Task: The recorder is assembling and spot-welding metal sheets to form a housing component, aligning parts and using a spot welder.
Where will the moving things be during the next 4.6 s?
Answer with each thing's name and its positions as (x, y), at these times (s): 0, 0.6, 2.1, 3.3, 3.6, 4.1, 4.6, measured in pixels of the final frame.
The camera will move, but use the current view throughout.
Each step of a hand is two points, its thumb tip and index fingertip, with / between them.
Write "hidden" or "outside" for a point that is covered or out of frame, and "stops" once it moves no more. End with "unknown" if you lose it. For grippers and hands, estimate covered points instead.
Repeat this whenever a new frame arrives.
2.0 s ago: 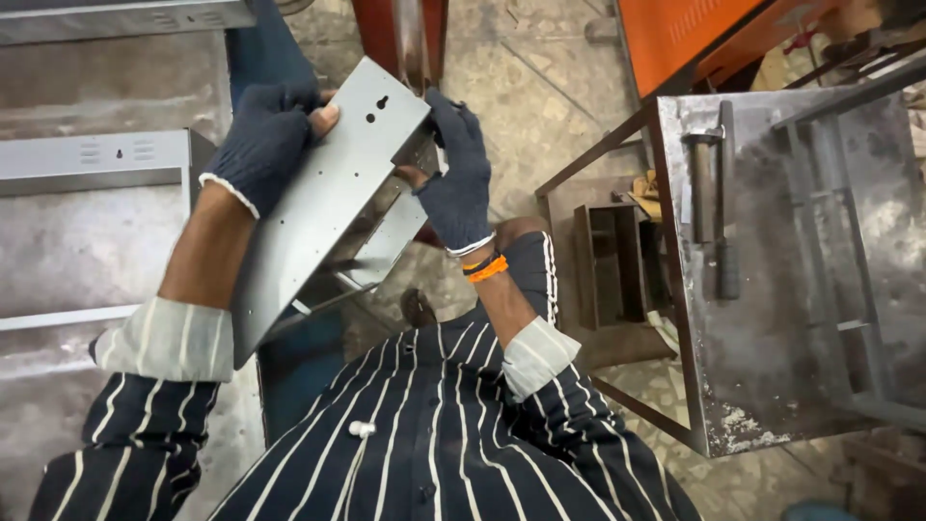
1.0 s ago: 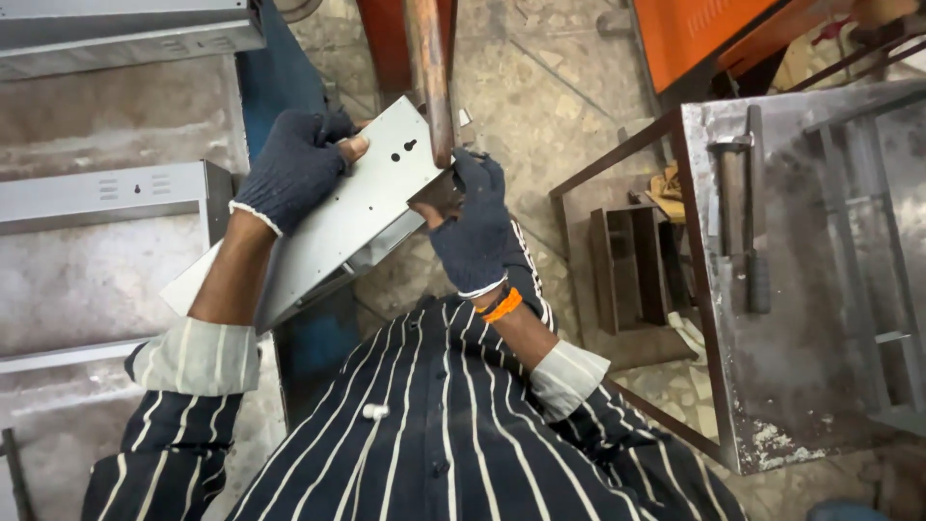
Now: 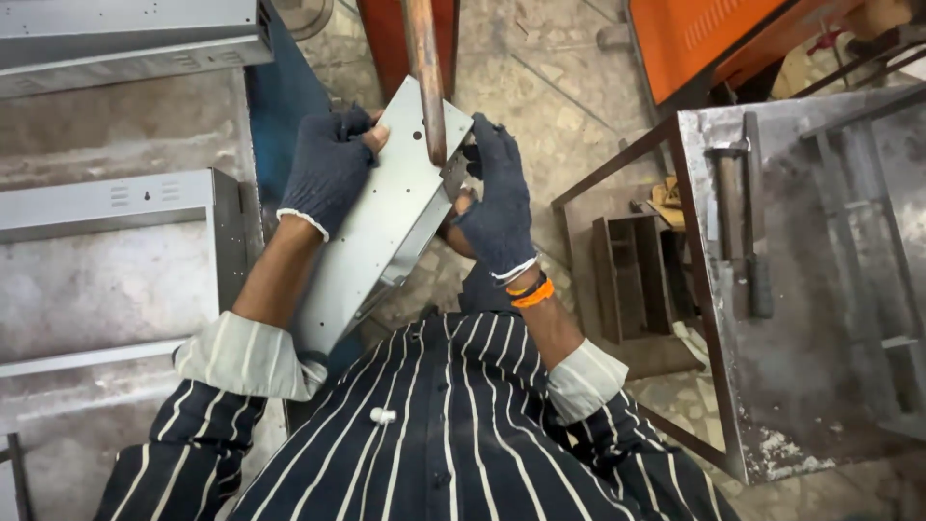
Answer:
grey sheet-metal housing frame: (383, 224) (387, 232) (558, 310) outside outside outside outside
left hand: (384, 126)/(383, 132) (383, 137)/(374, 153) (637, 249)/(595, 266) (868, 257)/(867, 237) (881, 271)/(879, 257) outside outside
right hand: (456, 182)/(481, 115) (470, 207)/(480, 128) (628, 394)/(635, 386) outside outside outside outside

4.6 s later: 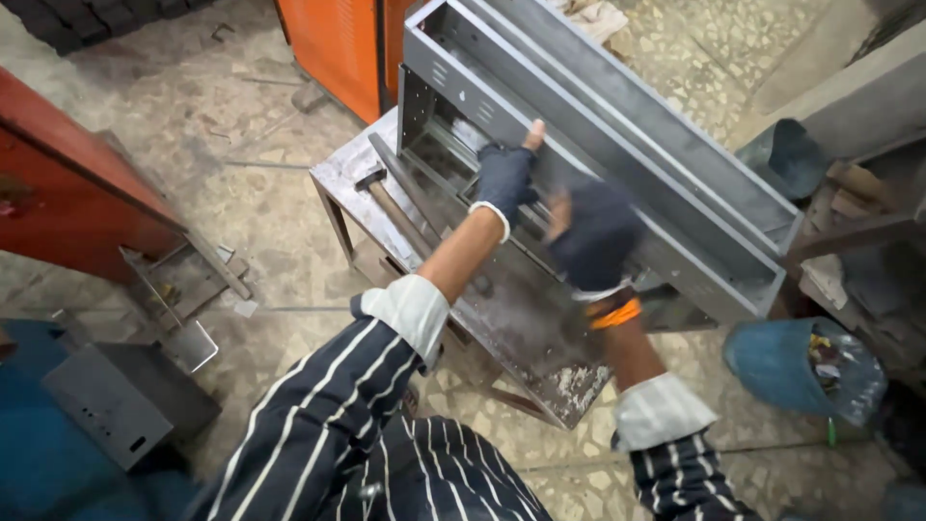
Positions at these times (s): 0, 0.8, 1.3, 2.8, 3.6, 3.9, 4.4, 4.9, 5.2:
left hand: (544, 125)/(515, 142) (496, 230)/(485, 213) (466, 225)/(451, 213) (318, 314)/(319, 302) outside outside (119, 476)/(98, 469) (130, 416)/(111, 398) (148, 434)/(146, 408)
right hand: (557, 188)/(564, 188) (488, 213)/(525, 168) (499, 180)/(534, 128) (325, 269)/(325, 242) outside (73, 520)/(74, 508) (121, 439)/(131, 421) (159, 329)/(152, 324) (116, 376)/(108, 359)

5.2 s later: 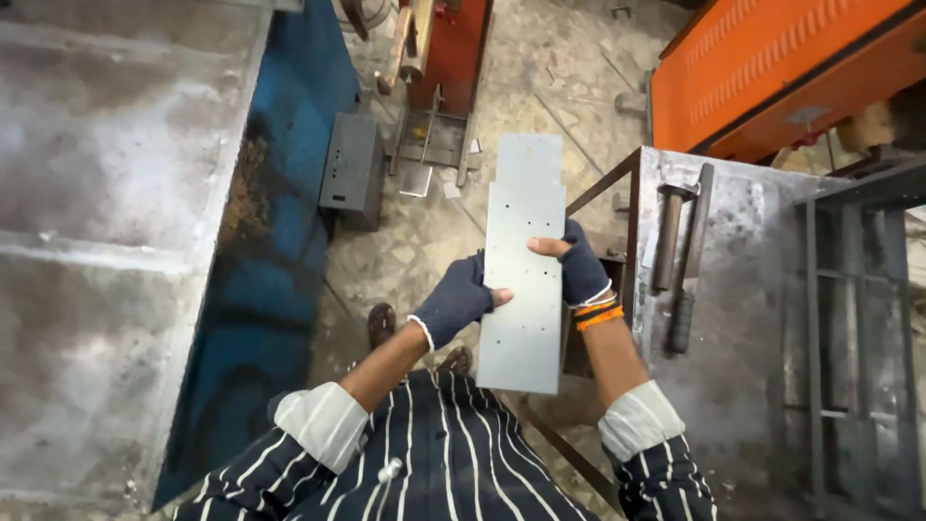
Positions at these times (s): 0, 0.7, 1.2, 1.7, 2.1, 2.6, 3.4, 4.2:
grey sheet-metal housing frame: (524, 268) (440, 226) (447, 207) (444, 229) (460, 217) (466, 201) (477, 215) (456, 216)
small flat metal strip: hidden hidden hidden hidden hidden hidden (544, 158) (436, 238)
left hand: (508, 294)/(508, 274) (440, 259)/(435, 236) (450, 250)/(458, 229) (440, 244)/(449, 239) (444, 234)/(454, 222) (451, 223)/(454, 209) (462, 218)/(446, 193) (428, 236)/(448, 247)
right hand: (534, 245)/(521, 224) (442, 191)/(426, 181) (465, 174)/(466, 173) (466, 195)/(484, 191) (547, 241)/(541, 250) (645, 289)/(665, 286) (556, 185)/(559, 173) (441, 221)/(488, 141)

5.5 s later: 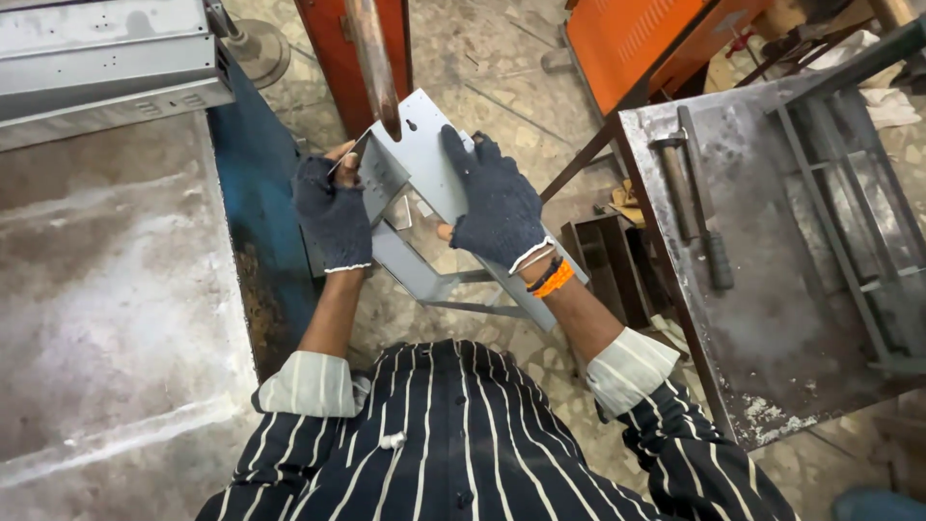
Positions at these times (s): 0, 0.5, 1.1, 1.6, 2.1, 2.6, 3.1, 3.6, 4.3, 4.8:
grey sheet-metal housing frame: (449, 210) (440, 205) (438, 206) (432, 206) (437, 209) (467, 219) (476, 220) (484, 227) stops
small flat metal strip: (349, 152) (353, 146) (378, 122) (377, 125) (377, 129) hidden hidden hidden hidden hidden
left hand: (353, 154)/(352, 145) (356, 150)/(353, 134) (376, 132)/(380, 106) (394, 161)/(376, 112) (426, 178)/(382, 122) (398, 161)/(384, 136) (410, 162)/(385, 138) (420, 186)/(395, 148) (398, 172)/(399, 143) (414, 178)/(401, 139)
right hand: (442, 232)/(450, 125) (447, 232)/(447, 127) (445, 233)/(449, 128) (443, 235)/(447, 127) (436, 230)/(449, 130) (448, 236)/(453, 136) (452, 235)/(459, 143) (456, 245)/(464, 154) stops

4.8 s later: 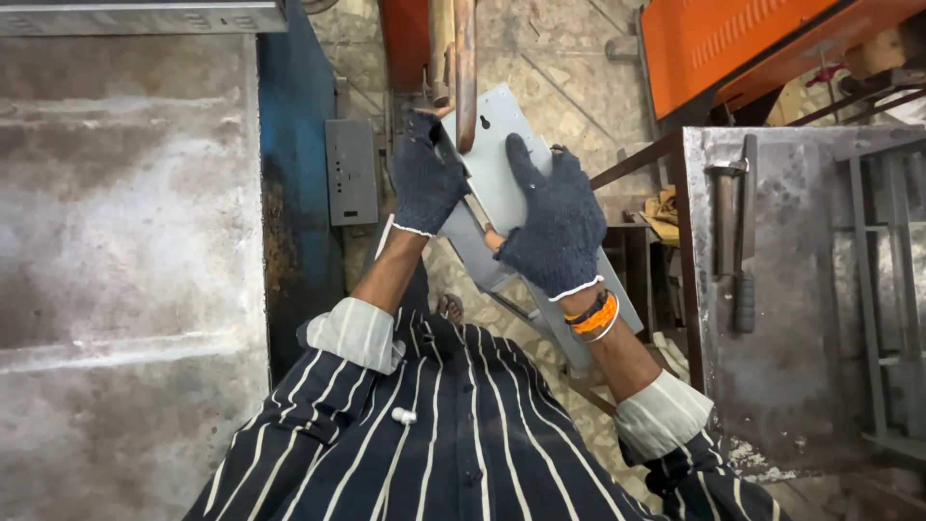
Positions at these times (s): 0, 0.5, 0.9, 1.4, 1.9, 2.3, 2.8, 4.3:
grey sheet-metal housing frame: (518, 224) (519, 222) (513, 214) (508, 205) (515, 198) (538, 167) (548, 151) (516, 223)
left hand: (456, 152)/(452, 108) (449, 148)/(446, 116) (466, 132)/(440, 94) (467, 134)/(437, 96) (473, 159)/(441, 88) (482, 158)/(430, 105) (483, 158)/(428, 113) (475, 184)/(455, 121)
right hand: (490, 231)/(514, 136) (488, 229)/(512, 137) (477, 219)/(503, 121) (473, 214)/(499, 120) (492, 205)/(504, 109) (516, 195)/(499, 104) (531, 195)/(494, 102) (497, 238)/(519, 141)

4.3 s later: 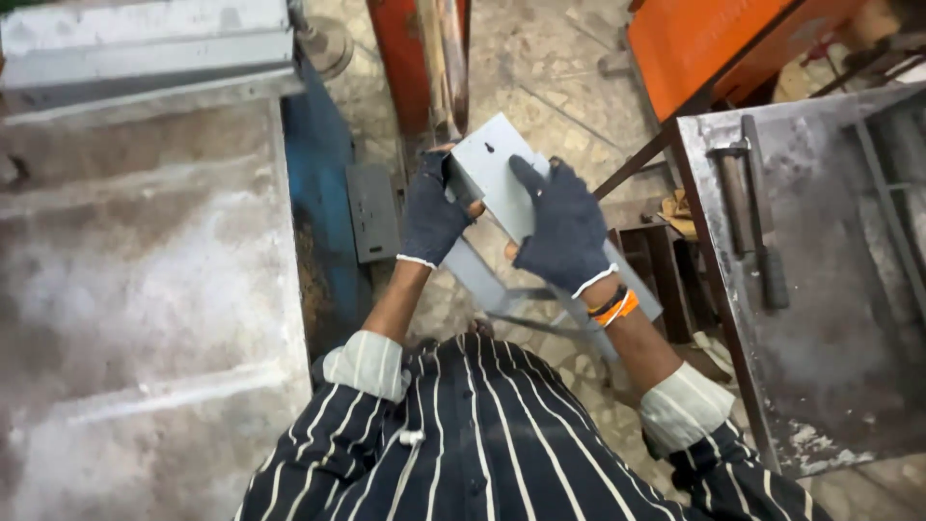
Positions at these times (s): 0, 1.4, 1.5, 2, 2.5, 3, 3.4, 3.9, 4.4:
grey sheet-metal housing frame: (528, 232) (542, 301) (527, 298) (470, 282) (474, 291) (485, 307) (486, 284) (482, 289) (417, 335)
small flat metal strip: hidden (453, 198) (445, 191) (513, 221) (494, 220) (554, 252) (488, 230) (405, 202) (407, 237)
left hand: (485, 201)/(459, 147) (435, 218)/(446, 225) (428, 208)/(440, 220) (493, 242)/(485, 253) (481, 251)/(476, 251) (536, 265)/(523, 268) (431, 285)/(444, 270) (388, 212)/(390, 233) (392, 249)/(399, 277)
right hand: (512, 248)/(519, 156) (547, 352)/(654, 255) (576, 366)/(686, 263) (557, 327)/(594, 286) (542, 325)/(564, 309) (511, 323)/(520, 310) (530, 319)/(549, 310) (557, 319)/(569, 300) (507, 306)/(506, 274)

